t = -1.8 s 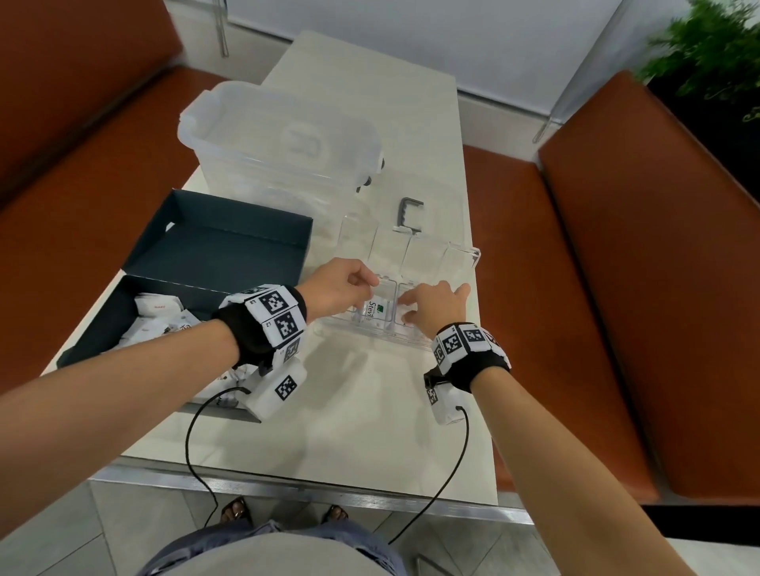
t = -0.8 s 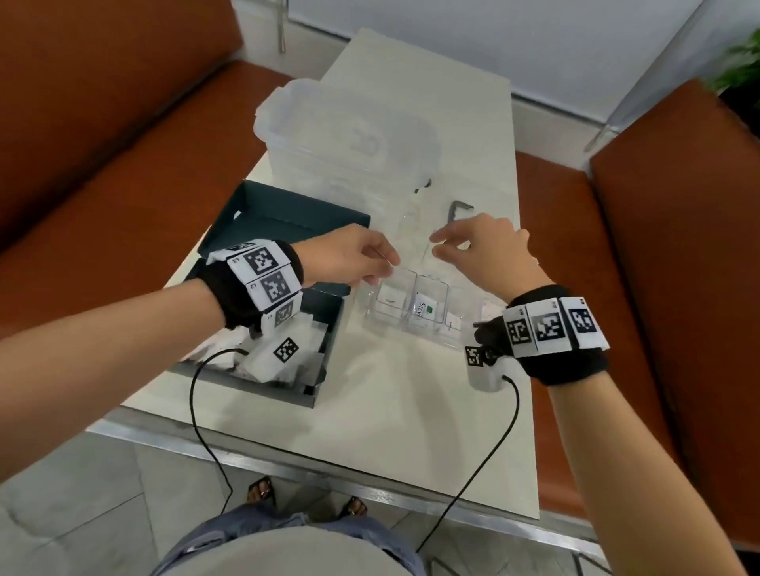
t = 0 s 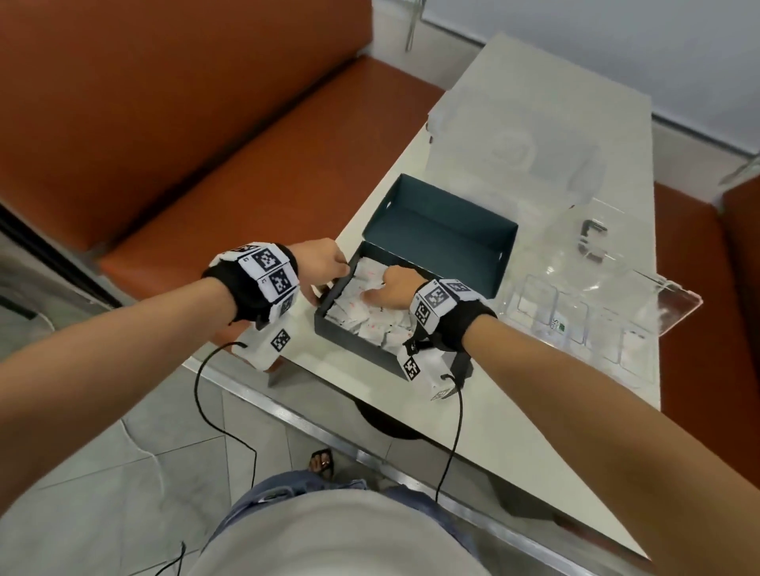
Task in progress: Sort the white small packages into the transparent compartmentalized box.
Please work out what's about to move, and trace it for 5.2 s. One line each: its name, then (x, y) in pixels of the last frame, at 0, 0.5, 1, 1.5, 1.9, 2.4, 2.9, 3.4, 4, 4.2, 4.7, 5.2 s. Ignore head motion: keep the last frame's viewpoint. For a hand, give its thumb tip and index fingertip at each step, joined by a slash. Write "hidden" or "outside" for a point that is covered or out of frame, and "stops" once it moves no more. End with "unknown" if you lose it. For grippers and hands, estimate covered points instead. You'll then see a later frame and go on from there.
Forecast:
bunch of small white packets: hidden hidden (382, 295) (421, 270) (452, 208) (494, 214) (544, 231) (625, 277) (584, 276) (579, 277) stops
small white packet: hidden hidden hidden hidden hidden hidden hidden hidden (598, 334) (590, 331) (612, 322) (579, 337)
left hand: (344, 269)/(339, 279) (346, 268)/(345, 278) (346, 266)/(348, 274) (355, 228)/(357, 212) (423, 146)/(454, 187) (514, 168)/(542, 193) (578, 230)/(578, 221) (670, 283)/(656, 272) (625, 276)/(612, 271) (619, 279)/(604, 273) (618, 275)/(605, 270) (612, 276)/(603, 272)
right hand: (363, 294)/(386, 301) (356, 294)/(370, 294) (378, 313)/(365, 291) (424, 271)/(414, 245) (467, 205)/(463, 166) (499, 217)/(502, 178) (579, 218)/(579, 201) (677, 276)/(673, 269) (620, 329)/(602, 325) (601, 333)/(587, 335) (641, 309)/(619, 308) (595, 341)/(587, 333)

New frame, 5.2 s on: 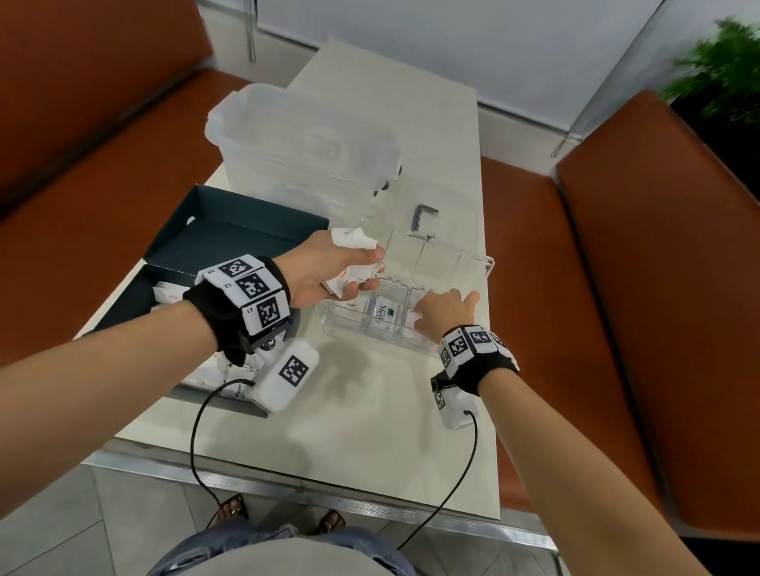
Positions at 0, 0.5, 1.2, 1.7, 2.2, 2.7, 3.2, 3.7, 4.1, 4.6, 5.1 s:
bunch of small white packets: (353, 259) (354, 263) (376, 268) (381, 275) (370, 272) (358, 269) (359, 272) (359, 274) (366, 282) (378, 274) (376, 252)
small white packet: hidden hidden hidden (415, 268) (419, 315) (415, 317) stops
left hand: (385, 255)/(380, 252) (386, 258)/(382, 256) (411, 278)/(410, 265) (404, 271)/(409, 267) (393, 267)/(396, 263) (381, 262)/(384, 259) (381, 265)/(385, 262) (384, 263)/(386, 261) (382, 242)/(394, 265) (396, 274)/(402, 264) (403, 260)/(401, 250)
right hand: (423, 318)/(419, 312) (405, 322)/(406, 312) (397, 253)/(398, 252) (425, 261)/(424, 260) (430, 304)/(422, 305) (423, 320)/(419, 306) (405, 319)/(413, 312) (429, 306)/(409, 311) (395, 250)/(391, 249) (403, 264)/(409, 261) (419, 244)/(416, 240)

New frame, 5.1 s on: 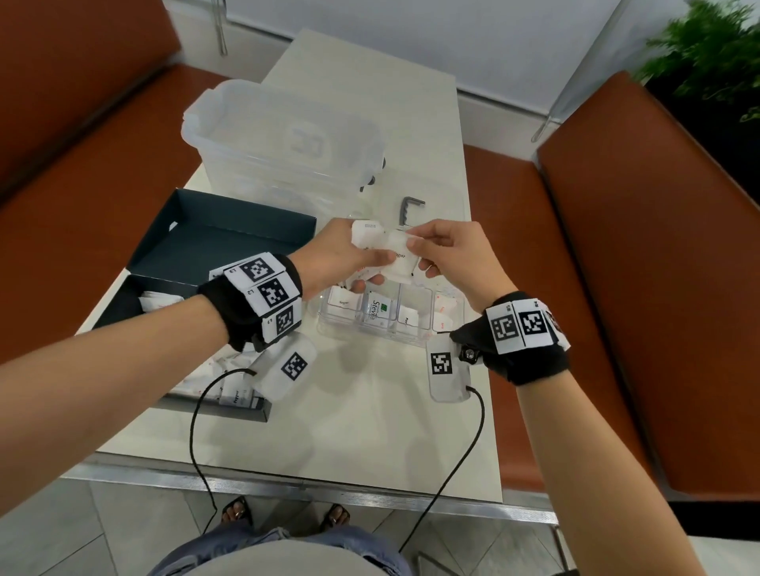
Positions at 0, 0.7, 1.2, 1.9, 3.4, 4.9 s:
bunch of small white packets: (367, 249) (305, 243) (303, 246) (296, 247) (361, 261) (360, 271)
small white packet: (400, 254) (347, 289) (344, 293) (342, 304) hidden hidden
small white packet with pink print: hidden hidden hidden hidden (447, 294) (447, 314)
left hand: (395, 256)/(393, 246) (330, 244)/(332, 239) (330, 247)/(331, 240) (323, 248)/(324, 241) (373, 271)/(387, 252) (373, 246)/(390, 256)
right hand: (410, 239)/(407, 235) (361, 276)/(353, 273) (363, 279)/(345, 276) (351, 297)/(347, 291) (460, 278)/(444, 276) (443, 281)/(435, 280)

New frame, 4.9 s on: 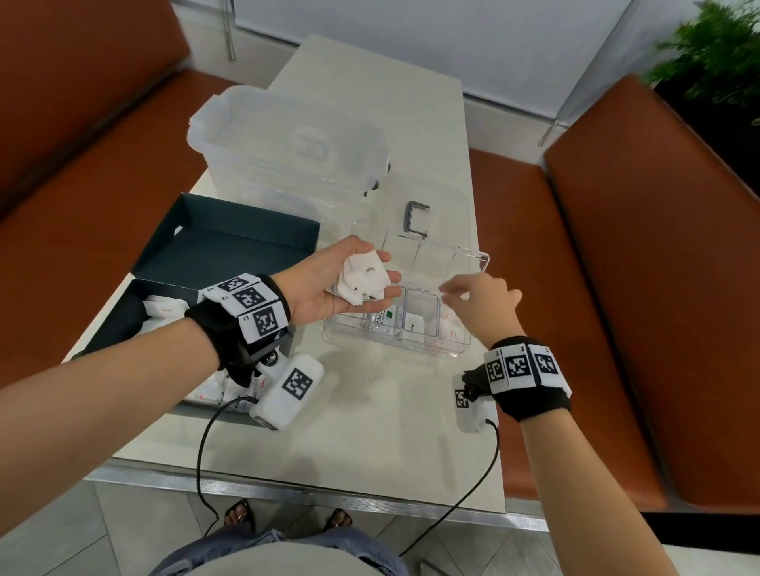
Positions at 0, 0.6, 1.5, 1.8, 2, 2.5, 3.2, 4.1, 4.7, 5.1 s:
bunch of small white packets: (362, 277) (349, 274) (299, 266) (299, 265) (300, 264) (313, 267) (367, 268) (368, 263) (300, 253) (295, 251)
small white packet: hidden (414, 230) (349, 305) (350, 304) (349, 304) (349, 304) (349, 304) (349, 304) hidden hidden
small white packet: hidden hidden hidden hidden hidden hidden hidden (429, 245) (352, 295) (349, 299)
left hand: (375, 252)/(393, 262) (370, 259)/(376, 253) (314, 248)/(320, 238) (315, 248)/(321, 239) (316, 247)/(322, 238) (326, 246)/(335, 241) (392, 258)/(383, 256) (404, 256)/(392, 243) (331, 239)/(321, 227) (324, 236)/(317, 225)
right hand: (446, 287)/(438, 285) (421, 233)/(426, 231) (368, 278)/(358, 278) (363, 271)/(356, 272) (367, 270)/(360, 269) (359, 274)/(358, 267) (389, 244)/(388, 266) (444, 251)/(448, 246) (369, 276)/(361, 275) (370, 289)/(356, 285)

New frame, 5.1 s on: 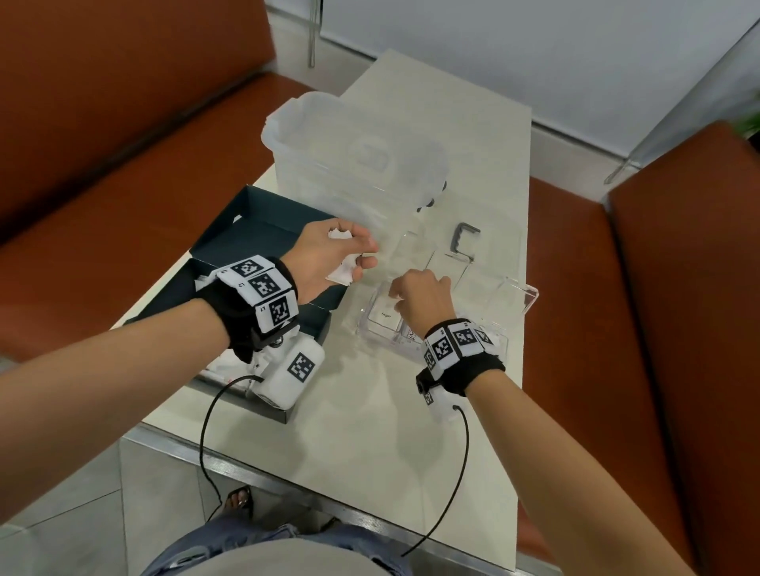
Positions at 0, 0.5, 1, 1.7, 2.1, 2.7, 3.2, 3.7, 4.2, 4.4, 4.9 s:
bunch of small white packets: (343, 257) (363, 262) (398, 263) (408, 266) (407, 266) (412, 276) (404, 281) (400, 279) (401, 280) (402, 279) (414, 287)
small white packet: hidden hidden (419, 262) (449, 269) (429, 276) (473, 294) (449, 342) (449, 342) (448, 344) hidden hidden
left hand: (373, 246)/(368, 234) (364, 254)/(378, 234) (408, 270)/(410, 232) (430, 271)/(418, 235) (429, 274)/(420, 245) (436, 278)/(426, 259) (428, 283)/(418, 263) (424, 280)/(415, 261) (424, 281)/(416, 263) (428, 276)/(417, 262) (420, 287)/(437, 269)
right hand: (408, 305)/(394, 298) (393, 290)/(391, 299) (419, 274)/(425, 271) (457, 279)/(455, 279) (434, 281)/(438, 290) (485, 282)/(487, 283) (461, 319)/(459, 320) (459, 320)/(466, 322) (464, 311)/(470, 311) (425, 286)/(440, 286) (433, 295)/(439, 280)

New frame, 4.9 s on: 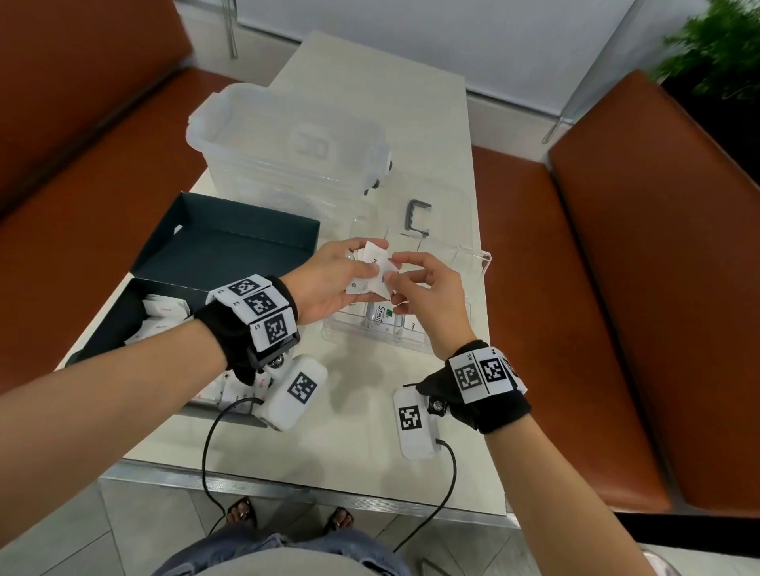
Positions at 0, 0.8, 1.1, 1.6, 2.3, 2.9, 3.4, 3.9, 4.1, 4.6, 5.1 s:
bunch of small white packets: (370, 270) (375, 282) (375, 281) (374, 275) (363, 274) (367, 278) (370, 280) (368, 286) (370, 289) (374, 285) (359, 287)
small white packet: hidden hidden (391, 272) (416, 258) (416, 314) (415, 319) hidden hidden hidden hidden hidden
small white packet: hidden hidden hidden hidden hidden hidden (391, 274) (402, 287) (408, 288) (428, 273) (415, 317)
left hand: (377, 269)/(390, 248) (393, 276)/(401, 271) (388, 275)/(395, 271) (381, 260)/(386, 264) (373, 260)/(378, 260) (377, 263)/(381, 265) (385, 289)/(390, 272) (395, 279)/(394, 276) (399, 282)/(398, 279) (398, 282)/(401, 277) (384, 281)/(386, 277)
right hand: (390, 274)/(394, 259) (403, 266)/(404, 262) (402, 267)/(400, 266) (431, 251)/(434, 246) (426, 289)/(425, 292) (424, 295)/(431, 289) (395, 269)/(397, 258) (412, 280)/(413, 268) (417, 275)/(419, 263) (435, 259)/(431, 251) (422, 308)/(416, 309)

